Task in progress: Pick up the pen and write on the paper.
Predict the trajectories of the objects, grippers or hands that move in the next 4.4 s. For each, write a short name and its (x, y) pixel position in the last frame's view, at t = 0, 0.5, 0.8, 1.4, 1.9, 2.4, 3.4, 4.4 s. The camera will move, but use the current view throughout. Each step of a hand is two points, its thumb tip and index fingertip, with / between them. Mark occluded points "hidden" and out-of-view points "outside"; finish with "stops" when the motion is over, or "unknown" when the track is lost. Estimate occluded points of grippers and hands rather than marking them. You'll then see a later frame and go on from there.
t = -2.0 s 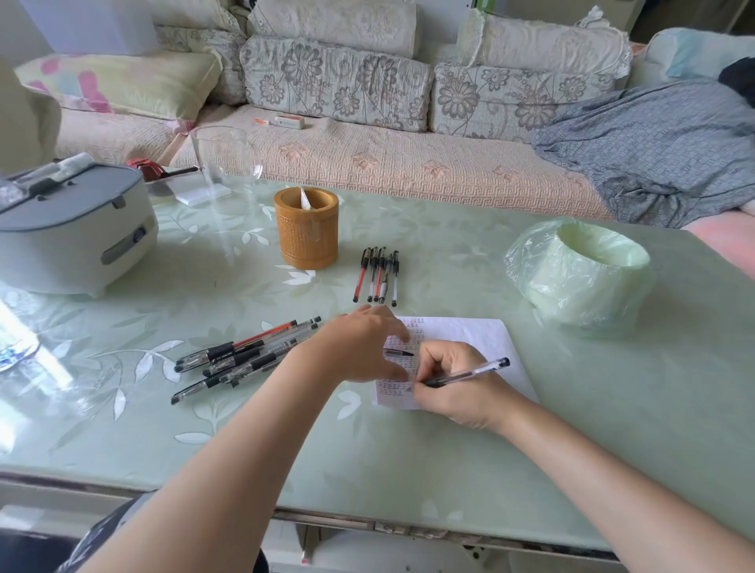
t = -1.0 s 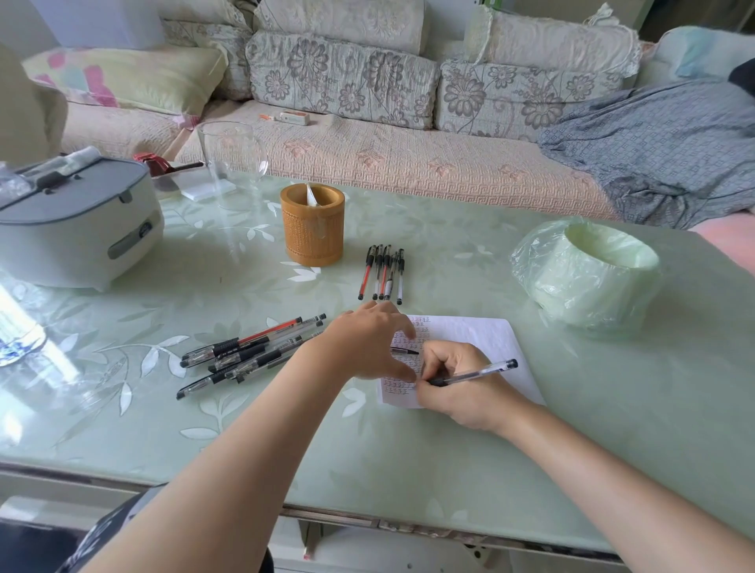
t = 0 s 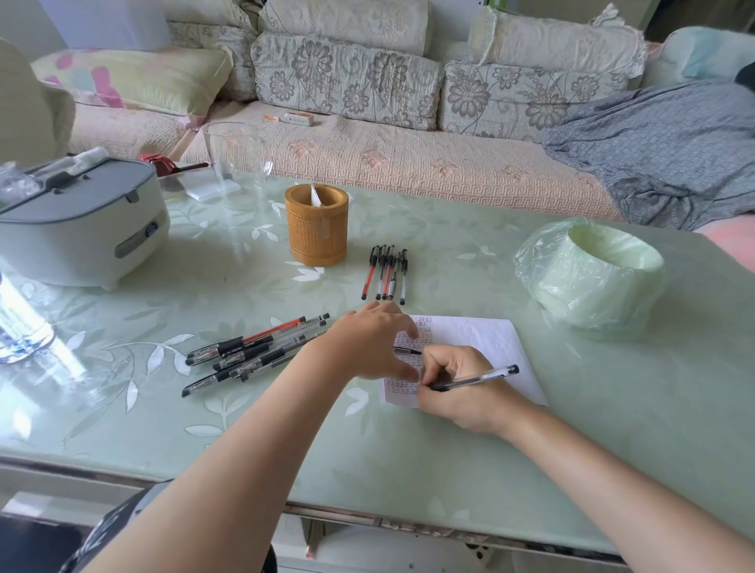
clear gel pen with black grip: (472, 379) (481, 361) (482, 344) (458, 332) (451, 341) (455, 360) (420, 303) (410, 278)
clear gel pen with black grip: hidden hidden hidden hidden hidden hidden (316, 345) (356, 307)
left hand: (419, 376)/(417, 333) (418, 376)/(417, 334) (403, 360)/(406, 344) (396, 322)/(404, 327) (408, 331)/(414, 338) (437, 361)/(429, 371) (332, 345)/(329, 331) (362, 304)/(368, 303)
right hand: (423, 393)/(434, 389) (427, 371)/(445, 371) (441, 343)/(429, 336) (451, 331)/(444, 316) (439, 342)/(421, 335) (419, 366)/(460, 372) (429, 328)/(432, 324) (427, 282)/(411, 287)

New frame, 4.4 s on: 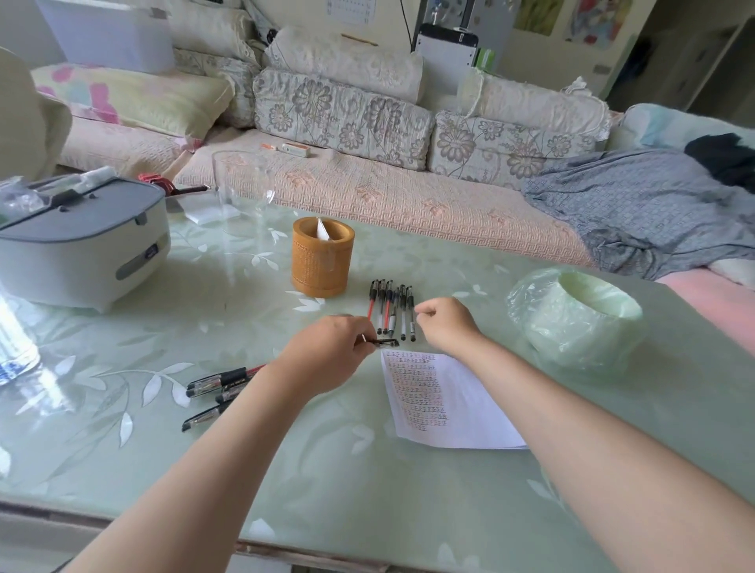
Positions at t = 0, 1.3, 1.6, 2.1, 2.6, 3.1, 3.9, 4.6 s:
clear gel pen with black grip: (363, 341) (471, 378) (449, 362) (452, 381) (457, 381) (471, 379) (490, 416) (484, 419)
left hand: (370, 339)/(375, 338) (435, 351)/(424, 367) (433, 360)/(438, 350) (424, 378)/(420, 376) (404, 361)/(412, 353) (406, 386)/(411, 382) (430, 413)/(423, 378) (433, 415)/(421, 376)
right hand: (428, 318)/(411, 322) (456, 332)/(438, 338) (432, 361)/(437, 383) (430, 375)/(428, 384) (453, 378)/(433, 351) (445, 381)/(431, 361) (439, 426)/(454, 425) (437, 430)/(455, 427)

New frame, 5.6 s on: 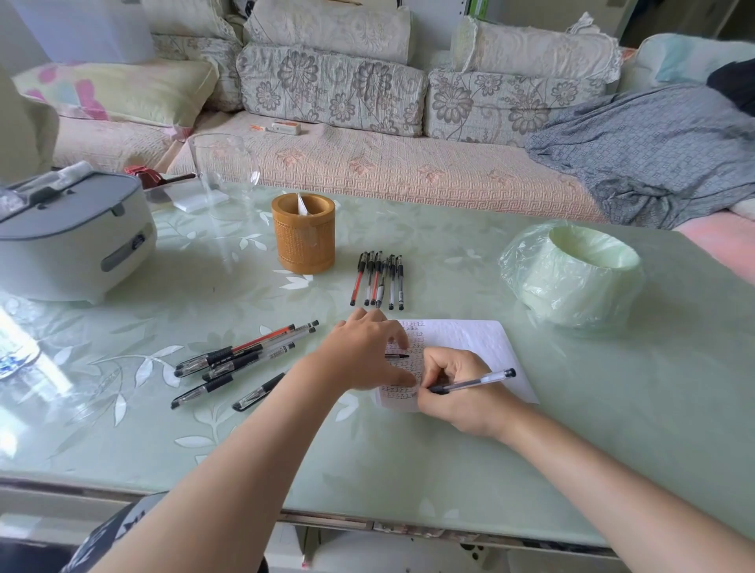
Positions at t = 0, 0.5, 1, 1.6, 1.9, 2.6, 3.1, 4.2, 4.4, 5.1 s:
clear gel pen with black grip: (470, 382) (469, 384) (476, 362) (451, 352) (442, 336) (442, 356) (428, 344) (419, 280) (411, 278) (408, 282)
clear gel pen with black grip: (276, 383) (276, 383) (276, 383) hidden hidden hidden hidden (314, 339) (322, 320) (364, 321)
left hand: (417, 379)/(406, 344) (417, 379)/(406, 342) (410, 375)/(408, 346) (393, 332)/(399, 335) (389, 319)/(395, 325) (421, 353)/(422, 362) (406, 338)/(409, 345) (332, 329)/(336, 331) (340, 313)/(342, 313) (364, 319)/(372, 316)
right hand: (422, 394)/(437, 391) (421, 398)/(435, 395) (425, 370)/(437, 366) (453, 326)/(431, 319) (436, 339)/(425, 329) (403, 370)/(450, 365) (404, 351)/(420, 351) (430, 295)/(433, 297) (420, 295)/(424, 297) (385, 308)/(382, 328)

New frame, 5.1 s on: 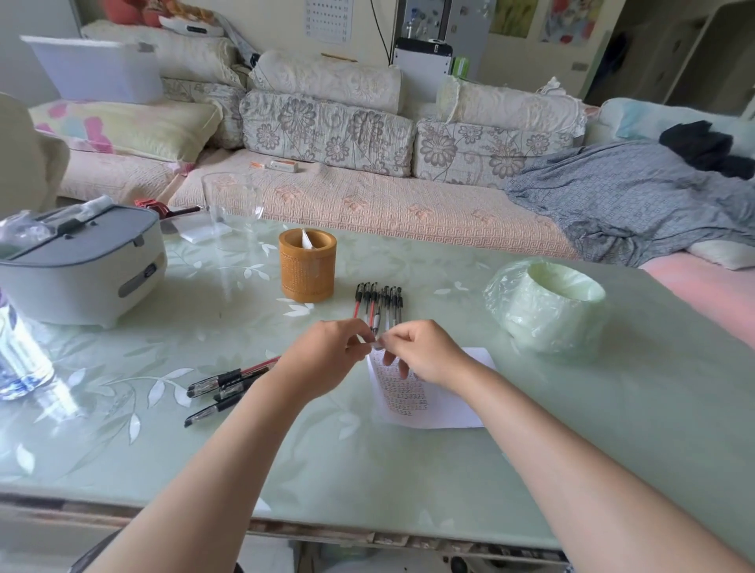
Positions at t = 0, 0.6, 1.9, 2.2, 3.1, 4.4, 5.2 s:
clear gel pen with black grip: (368, 344) (395, 361) (429, 368) (435, 367) (446, 366) (462, 400) (466, 401)
left hand: (366, 343)/(372, 340) (377, 365)/(370, 359) (407, 371)/(408, 365) (400, 365)/(403, 359) (399, 388)/(407, 359) (418, 399)/(408, 357) (418, 400)/(407, 356)
right hand: (384, 334)/(381, 352) (436, 359)/(429, 369) (418, 364)/(421, 378) (411, 358)/(405, 367) (423, 370)/(410, 355) (420, 412)/(433, 408) (421, 412)/(435, 408)

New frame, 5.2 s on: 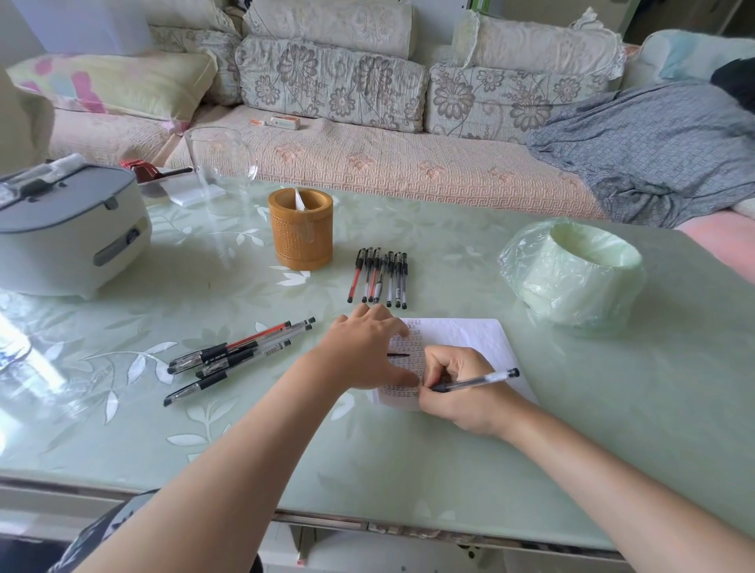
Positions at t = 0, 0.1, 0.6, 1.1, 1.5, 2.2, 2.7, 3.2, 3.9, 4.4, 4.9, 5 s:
clear gel pen with black grip: (473, 380) (472, 382) (472, 381) (479, 370) (477, 351) (445, 334) (439, 340) (447, 358) (389, 318) (416, 285) (411, 280) (407, 283)
clear gel pen with black grip: (228, 373) (228, 373) (228, 373) (228, 373) (228, 373) (228, 373) (228, 373) (228, 373) (228, 373) (236, 361) (244, 350) (246, 350)
left hand: (420, 378)/(410, 329) (421, 378)/(410, 329) (422, 378)/(410, 330) (420, 379)/(410, 329) (394, 365)/(395, 349) (391, 339)/(391, 328) (417, 348)/(412, 340) (427, 361)/(427, 363) (364, 299)/(367, 301) (278, 327)/(286, 331) stops
right hand: (422, 392)/(438, 389) (423, 394)/(440, 390) (420, 395)/(437, 391) (425, 387)/(442, 385) (437, 346)/(423, 336) (434, 337)/(423, 326) (428, 345)/(419, 339) (409, 366)/(460, 367) (417, 331)/(404, 326) (429, 308)/(431, 314) (420, 297)/(426, 296) (417, 291)/(423, 299)

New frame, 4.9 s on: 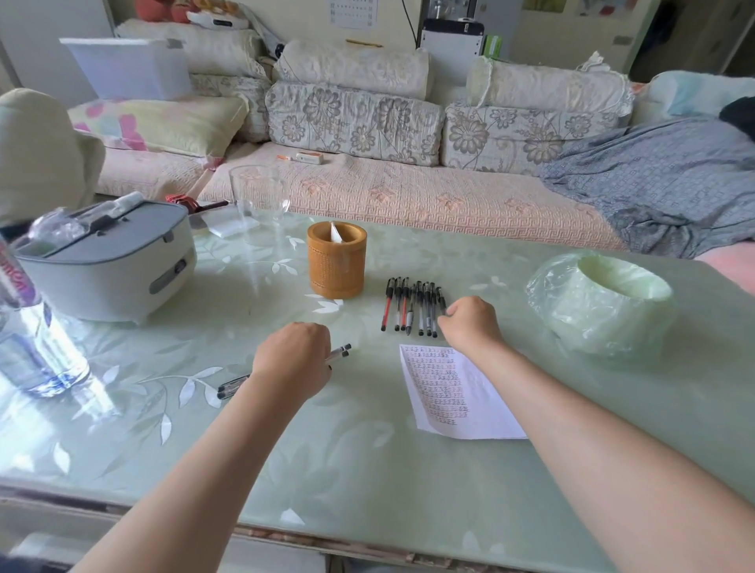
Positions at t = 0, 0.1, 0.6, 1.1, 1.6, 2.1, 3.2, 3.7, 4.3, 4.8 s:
clear gel pen with black grip: (289, 376) (291, 375) (311, 373) (380, 383) (437, 356) (468, 351) (475, 363) (495, 388) (514, 364) (524, 395)
left hand: (317, 358)/(322, 351) (320, 356)/(322, 353) (334, 344)/(339, 345) (388, 307)/(389, 307) (415, 318)/(423, 318) (430, 357)/(438, 355) (437, 357)/(444, 356) (420, 380)/(425, 377) (440, 394)/(442, 372) (456, 406)/(446, 370)
right hand: (451, 326)/(459, 326) (448, 320)/(456, 328) (408, 333)/(390, 333) (382, 386)/(378, 374) (424, 354)/(419, 363) (473, 344)/(485, 367) (454, 358)/(447, 362) (493, 383)/(456, 355) (479, 387)/(469, 383) (465, 415)/(481, 411)

